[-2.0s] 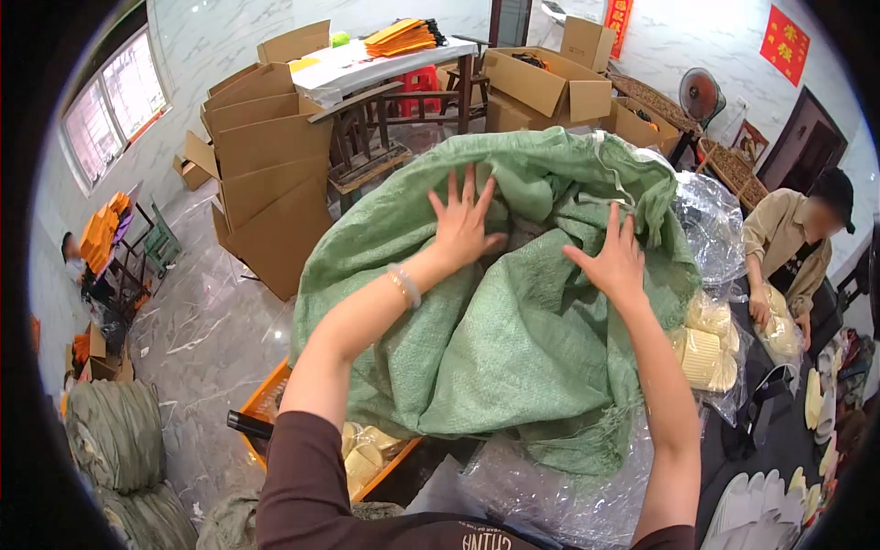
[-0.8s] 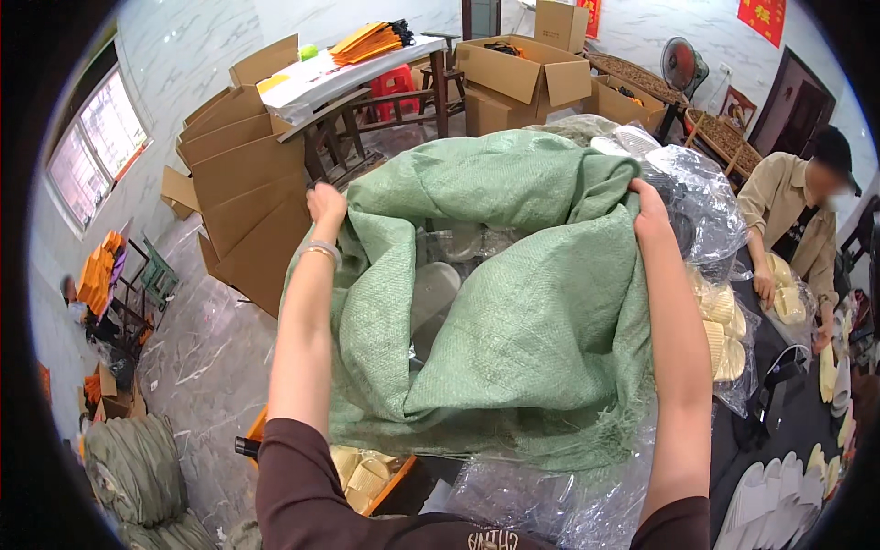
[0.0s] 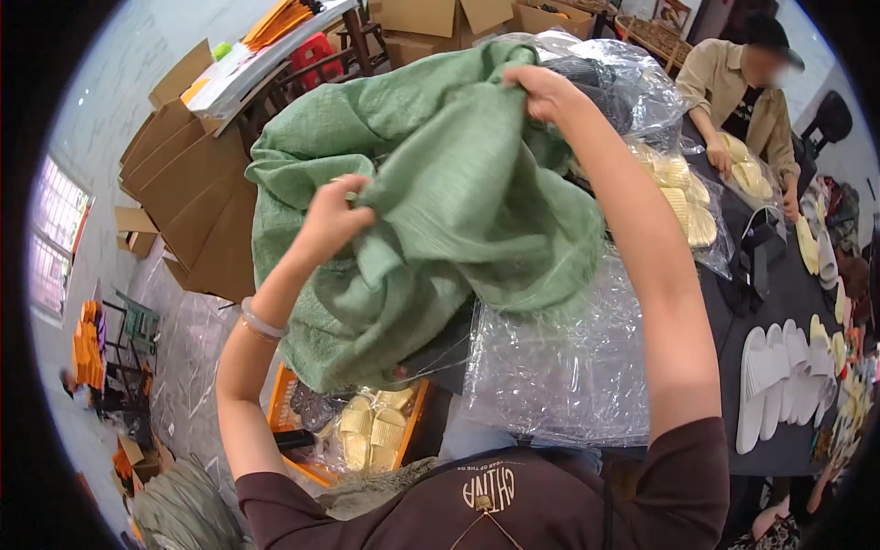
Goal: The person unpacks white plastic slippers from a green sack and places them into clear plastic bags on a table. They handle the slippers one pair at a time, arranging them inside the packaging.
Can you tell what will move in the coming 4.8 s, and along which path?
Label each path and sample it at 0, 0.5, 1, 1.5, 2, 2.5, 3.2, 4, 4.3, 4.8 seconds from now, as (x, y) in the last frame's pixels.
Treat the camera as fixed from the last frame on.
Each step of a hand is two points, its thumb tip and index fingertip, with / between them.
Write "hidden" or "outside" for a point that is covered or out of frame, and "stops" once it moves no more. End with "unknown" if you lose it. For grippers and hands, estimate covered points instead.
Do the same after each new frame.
green woven sack: (419, 213) (395, 208) (399, 202) (385, 227) (367, 231) (360, 257) (361, 264) (410, 267) stops
pair of white slippers: (382, 232) (382, 232) (382, 232) (382, 232) (382, 232) (382, 232) (382, 232) (344, 254) (333, 247) (229, 255)
clear plastic bag: (380, 232) (380, 232) (380, 232) (380, 232) (380, 232) (380, 232) (380, 232) (344, 260) (334, 253) (218, 256)
left hand: (360, 220)/(372, 190) (424, 270)/(386, 212) (314, 285)/(328, 264) (376, 259)/(375, 217) (261, 316)/(223, 277) (326, 332)/(309, 306) (323, 325)/(287, 321) (354, 310)/(348, 294) (324, 284)/(323, 286) (157, 321)/(167, 302)
right hand: (490, 83)/(486, 88) (498, 70)/(485, 63) (535, 131)/(528, 122) (473, 201)/(419, 166) (479, 265)/(478, 263) (424, 284)/(403, 263) (448, 343)/(413, 337) (635, 453)/(636, 442) (658, 455)/(661, 445) (666, 456)/(669, 449)

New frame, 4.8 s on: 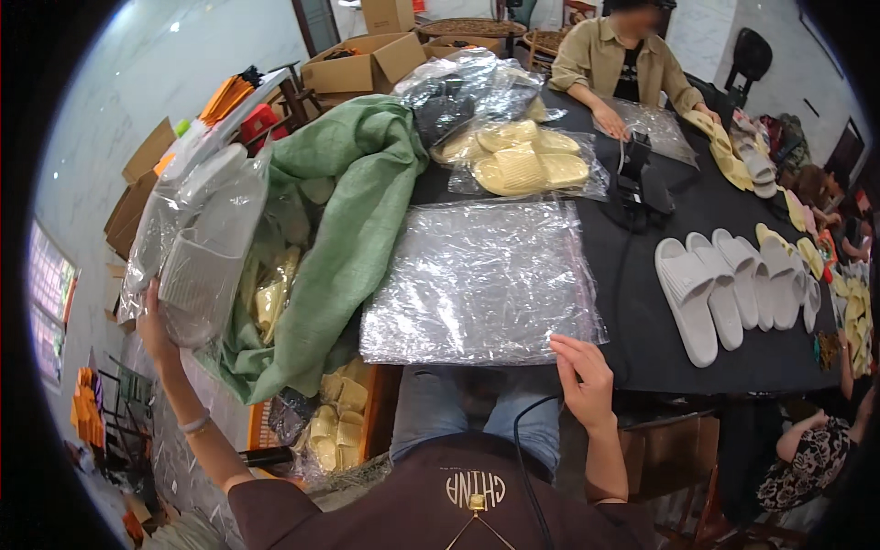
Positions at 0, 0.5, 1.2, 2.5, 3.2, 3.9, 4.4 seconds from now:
pair of white slippers: (204, 247) (469, 266) (485, 283) (486, 281) (483, 277) (591, 272) (614, 158)
clear plastic bag: (197, 245) (473, 271) (486, 284) (485, 288) (474, 284) (492, 286) (489, 294)
left hand: (154, 281)/(161, 278) (381, 252)/(386, 252) (401, 286)/(386, 292) (390, 346)/(383, 357) (377, 329)/(372, 319) (420, 285)/(403, 257) (420, 266)/(405, 236)
right hand: (561, 356)/(556, 344) (580, 299)/(593, 270) (566, 283)/(579, 285) (565, 288)/(559, 266) (481, 276)/(486, 259) (593, 267)/(594, 244) (640, 160)/(624, 149)

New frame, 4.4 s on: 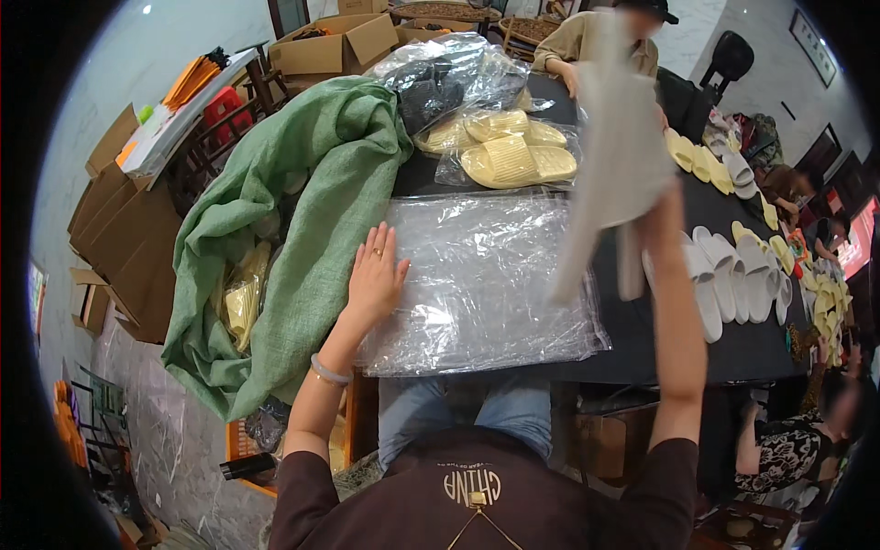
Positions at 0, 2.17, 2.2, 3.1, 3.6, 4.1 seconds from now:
pair of white slippers: (616, 158) (487, 262) (487, 262) (487, 262) (508, 262) (515, 240)
left hand: (406, 264)/(388, 231) (394, 256)/(379, 227) (394, 256)/(378, 227) (396, 262)/(378, 233) stops
right hand: (649, 165)/(631, 151) (619, 382)/(624, 375) (620, 382)/(625, 375) (476, 267)/(513, 240) (510, 248)/(525, 246) (510, 234)/(525, 242)

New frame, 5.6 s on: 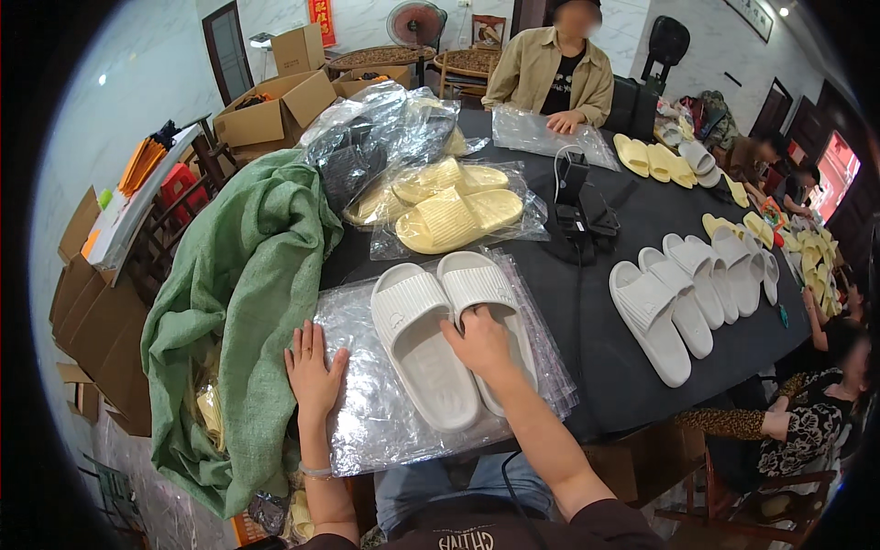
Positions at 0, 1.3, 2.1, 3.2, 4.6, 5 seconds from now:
right hand: (443, 326)/(461, 319) (528, 290)/(509, 327) (544, 286)/(542, 327) (544, 281)/(484, 274) (487, 288)/(475, 334) (493, 278)/(490, 319)

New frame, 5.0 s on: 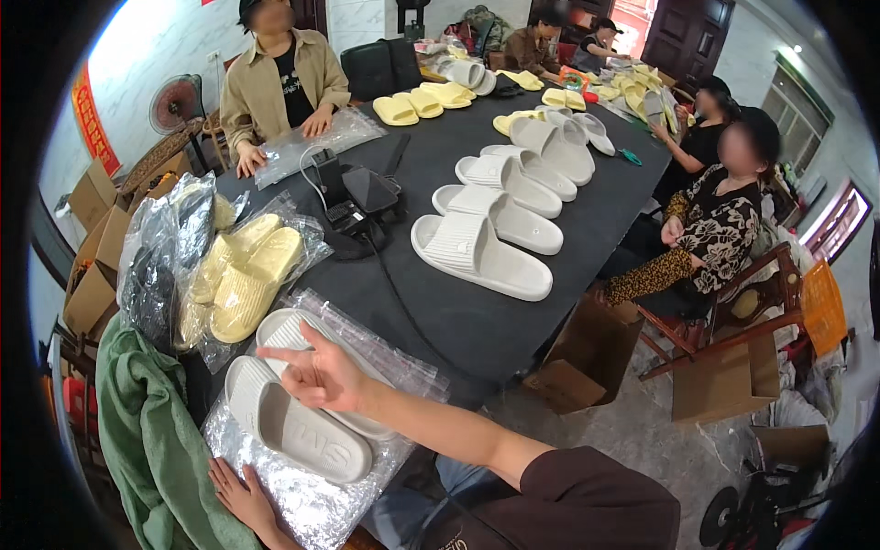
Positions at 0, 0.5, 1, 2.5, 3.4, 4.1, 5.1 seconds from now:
pair of white slippers: (305, 392) (305, 392) (305, 392) (319, 371) (292, 356) (492, 252) (502, 205)
right hand: (292, 329)/(309, 368) (291, 339)/(299, 376) (281, 410)/(308, 414) (307, 358)/(330, 347) (294, 328)/(323, 330) (494, 243)/(509, 237) (343, 320)/(356, 298)

